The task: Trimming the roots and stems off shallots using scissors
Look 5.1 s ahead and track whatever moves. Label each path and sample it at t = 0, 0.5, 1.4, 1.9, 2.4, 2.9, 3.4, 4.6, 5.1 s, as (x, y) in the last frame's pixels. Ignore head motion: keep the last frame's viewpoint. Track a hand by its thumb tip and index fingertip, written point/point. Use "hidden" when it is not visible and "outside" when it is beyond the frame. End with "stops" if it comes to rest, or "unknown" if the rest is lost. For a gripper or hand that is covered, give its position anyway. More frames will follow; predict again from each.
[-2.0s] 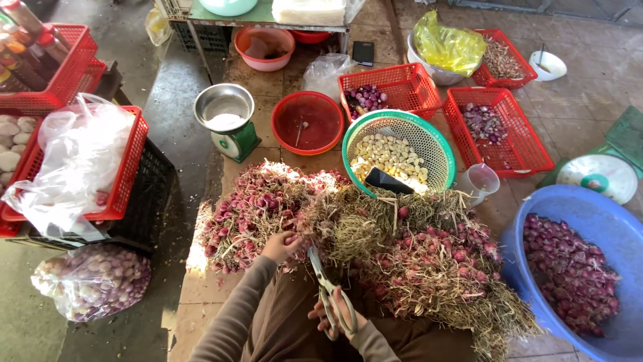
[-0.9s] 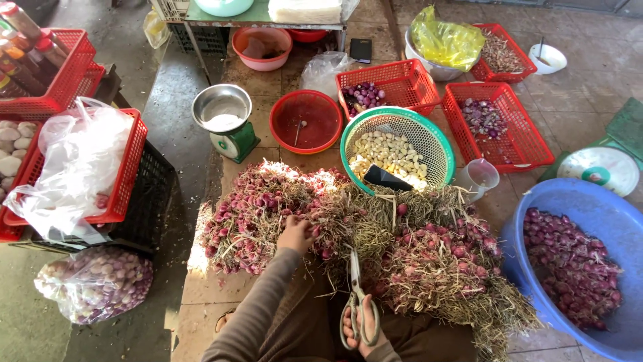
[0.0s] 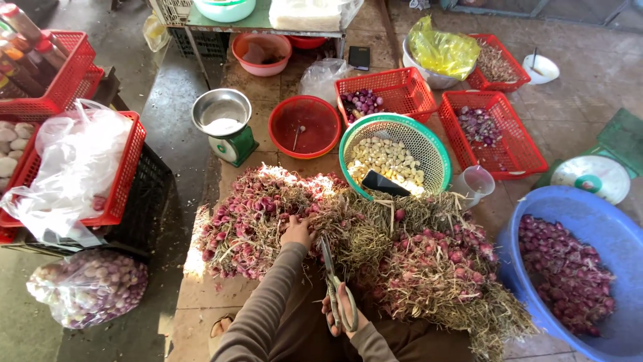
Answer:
large metal scissors: (334, 283) (326, 272) (360, 304) (343, 308) (338, 305) (322, 278) stops
left hand: (316, 234)/(308, 229) (313, 251)/(308, 246) (486, 224)/(485, 217) (304, 249)/(304, 237) (309, 249)/(305, 243) (305, 257)/(301, 250) (304, 255)/(300, 248) (304, 254)/(299, 253) (294, 254)/(298, 249)
right hand: (344, 281)/(324, 302) (332, 267)/(322, 293) (377, 312)/(346, 334) (358, 315)/(334, 334) (348, 305)/(328, 328) (331, 272)/(318, 299) (330, 273)/(317, 299) (333, 279)/(315, 306) (337, 276)/(318, 301)

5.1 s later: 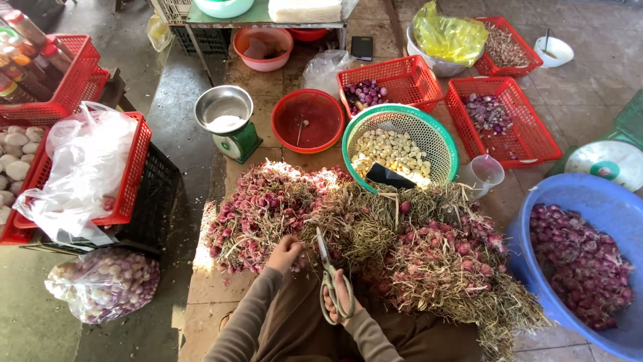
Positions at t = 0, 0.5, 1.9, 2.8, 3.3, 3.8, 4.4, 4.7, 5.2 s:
large metal scissors: (330, 271) (358, 293) (360, 288) (344, 278) (361, 306) (356, 308) (345, 293) (336, 284) (356, 300)
left hand: (299, 247)/(302, 242) (322, 258)/(324, 250) (333, 241)/(328, 235) (309, 247)/(307, 236) (322, 258)/(325, 254) (325, 255)/(330, 244) (317, 248)/(316, 242) (319, 256)/(312, 247) (312, 246)/(313, 258)
right hand: (342, 268)/(324, 294) (371, 295)/(347, 315) (372, 293)/(347, 311) (359, 278)/(337, 300) (370, 310)/(352, 328) (364, 311)/(349, 331) (359, 295)/(337, 318) (346, 283)/(333, 307) (369, 300)/(348, 323)

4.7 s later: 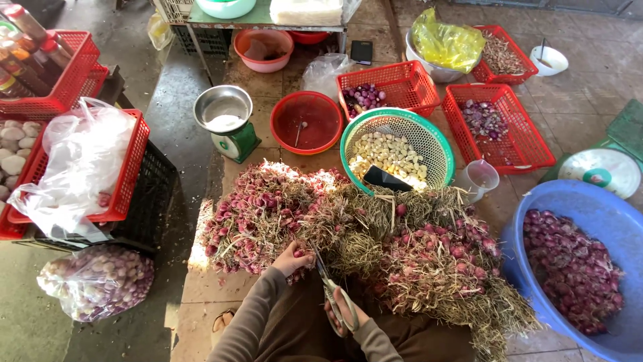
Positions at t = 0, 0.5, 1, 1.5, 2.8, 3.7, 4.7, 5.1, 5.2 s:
large metal scissors: (330, 287) (349, 302) (363, 332) (353, 311) (343, 307) (328, 285) (363, 318) (377, 312) (383, 301)
handful of red shallots: (298, 269) (296, 271) (584, 243) hidden hidden hidden hidden hidden hidden
single red shallot: hidden hidden hidden hidden hidden hidden (289, 258) (335, 290) (349, 305)
left hand: (313, 258)/(307, 249) (306, 247)/(307, 259) (504, 199)/(510, 210) (318, 253)/(322, 248) (311, 241)/(310, 244) (307, 241)/(303, 241) (285, 260)/(289, 251) (331, 288)/(331, 285) (343, 299)/(343, 297)
right hand: (339, 286)/(326, 309) (362, 303)/(340, 325) (368, 315)/(346, 330) (362, 318)/(341, 336) (357, 316)/(337, 334) (344, 288)/(317, 308) (374, 326)/(355, 343) (371, 328)/(356, 326) (361, 315)/(360, 310)

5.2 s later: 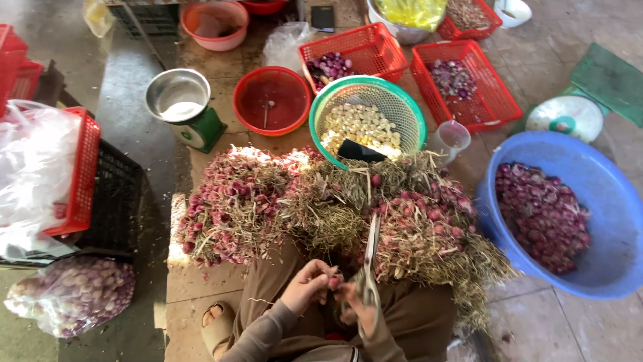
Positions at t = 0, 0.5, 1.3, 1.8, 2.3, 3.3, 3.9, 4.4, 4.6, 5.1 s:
large metal scissors: (368, 274) (365, 267) (365, 270) (373, 263) (373, 264) (382, 280) (377, 286) (357, 287) (323, 281) (294, 260)
bunch of shallots with dry stems: (320, 209) (320, 209) (320, 209) (320, 209) (320, 209) (305, 193) (313, 211) stops
left hand: (328, 277)/(328, 275) (342, 281)/(337, 281) (340, 275)/(334, 278) (307, 258)/(307, 258) (335, 278)/(338, 276) (297, 191)/(302, 177) (344, 210)/(337, 213) (274, 193)/(277, 189) (269, 215)/(268, 216) (272, 238)/(271, 237)
right hand: (347, 290)/(347, 285) (348, 273)/(345, 280) (346, 272)/(341, 276) (345, 276)/(351, 274) (345, 280)/(355, 269) (363, 298)/(367, 291) (360, 305)/(365, 305) (349, 305)/(351, 310) (335, 290)/(321, 306) (305, 256)/(293, 283)

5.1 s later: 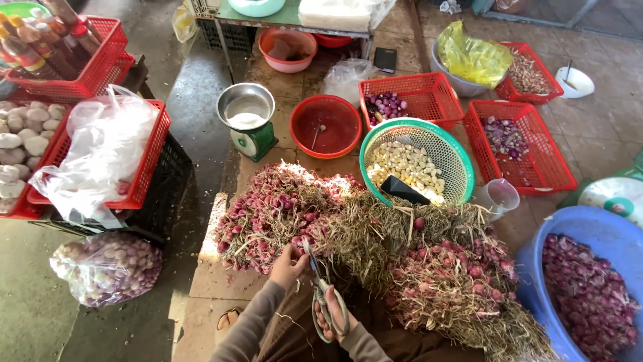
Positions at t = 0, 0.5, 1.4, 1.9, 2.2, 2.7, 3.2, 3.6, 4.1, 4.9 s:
large metal scissors: (321, 287) (326, 291) (326, 298) (356, 301) (352, 315) (339, 302) (340, 325) (327, 304) (343, 299) (329, 300)
handful of red shallots: (298, 253) (303, 277) (302, 277) (307, 275) (311, 274) (316, 272) (309, 269) (303, 267) (303, 270) (302, 274)
left hand: (306, 260)/(304, 258) (304, 267)/(302, 266) (308, 275)/(308, 275) (314, 255)/(317, 247) (320, 265)/(320, 256) (316, 276)/(321, 269) (310, 254)/(309, 246) (310, 272)/(306, 265) (305, 243)/(299, 238) (311, 277)/(308, 275)
right hand: (334, 285)/(316, 309) (341, 294)/(318, 316) (338, 298)/(324, 323) (369, 302)/(344, 317) (361, 320)/(339, 341) (353, 301)/(334, 326) (355, 328)/(332, 351) (341, 304)/(320, 328) (360, 303)/(333, 325) (341, 301)/(323, 325)

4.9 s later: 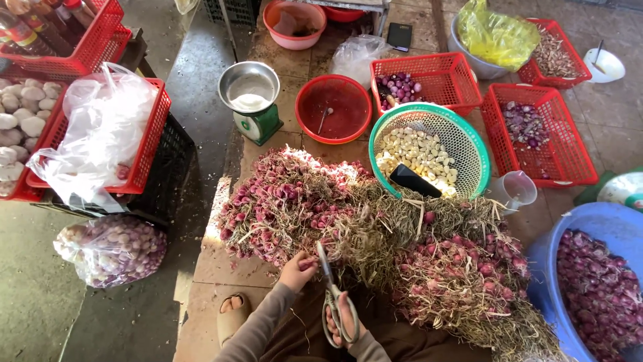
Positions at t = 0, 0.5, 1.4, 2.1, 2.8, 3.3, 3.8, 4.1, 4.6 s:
large metal scissors: (333, 290) (351, 294) (347, 289) (369, 331) (340, 300) (343, 282) (334, 292) (342, 283) (344, 302)
handful of red shallots: (306, 264) (306, 266) (304, 268) (630, 293) hidden hidden hidden hidden hidden
left hand: (315, 267)/(312, 265) (326, 244)/(325, 236) (315, 260)/(319, 259) (565, 255)/(550, 233) (317, 235)/(315, 228) (302, 247)/(307, 243) (316, 253)/(317, 248) (307, 252)/(312, 250) (316, 250)/(311, 244)
right hand: (345, 292)/(326, 314) (366, 298)/(341, 315) (357, 292)/(342, 313) (378, 325)/(354, 353) (355, 305)/(327, 321) (357, 289)/(331, 307) (348, 296)/(323, 315) (356, 291)/(330, 307) (354, 306)/(335, 324)

